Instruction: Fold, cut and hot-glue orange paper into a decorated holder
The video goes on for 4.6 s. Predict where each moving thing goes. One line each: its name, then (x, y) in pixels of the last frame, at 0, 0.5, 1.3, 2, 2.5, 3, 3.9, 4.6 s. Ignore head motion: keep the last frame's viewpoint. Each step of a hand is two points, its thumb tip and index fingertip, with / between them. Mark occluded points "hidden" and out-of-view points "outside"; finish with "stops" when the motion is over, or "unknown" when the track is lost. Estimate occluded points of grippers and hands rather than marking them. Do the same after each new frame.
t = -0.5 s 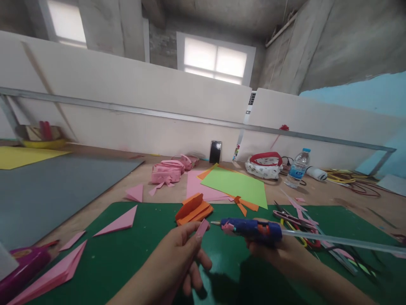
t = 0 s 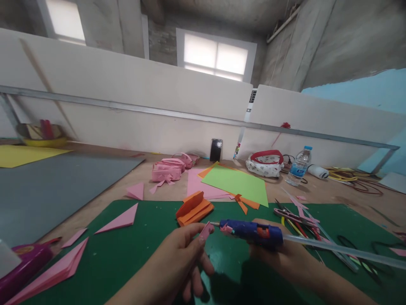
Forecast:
pink paper strip: (202, 237) (203, 233) (204, 236) (203, 231) (210, 236) (202, 227) (176, 210) (217, 237)
blue hot glue gun: (252, 232) (251, 234) (252, 238) (252, 240) (258, 222) (251, 228) (249, 254) hidden
left hand: (214, 226)/(215, 229) (212, 226)/(212, 227) (214, 227)/(216, 232) (212, 226)/(214, 232) (210, 214)/(208, 219) (241, 241)/(234, 254) (208, 218)/(207, 232) (241, 265)/(236, 283)
right hand: (249, 249)/(251, 249) (249, 250)/(254, 252) (247, 252)/(254, 253) (246, 254)/(257, 255) (243, 251)/(242, 241) (243, 258)/(242, 263) (241, 274)/(258, 271) unknown

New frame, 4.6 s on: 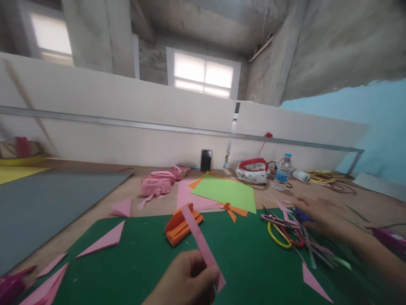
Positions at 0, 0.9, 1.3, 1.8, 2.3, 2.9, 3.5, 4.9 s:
pink paper strip: (203, 246) (232, 225) (219, 218) (216, 230) (216, 232) (262, 230) (260, 231) (261, 219)
folded orange paper holder: (182, 225) (186, 223) (192, 238) (203, 247) (204, 248) (209, 255) (209, 258) (215, 253)
left hand: (225, 269)/(221, 288) (190, 209)/(186, 209) (197, 223)/(196, 222) (200, 237)/(204, 223) (198, 238)/(204, 224) (196, 250)/(213, 229) (194, 251)/(213, 230) (210, 237)/(215, 243)

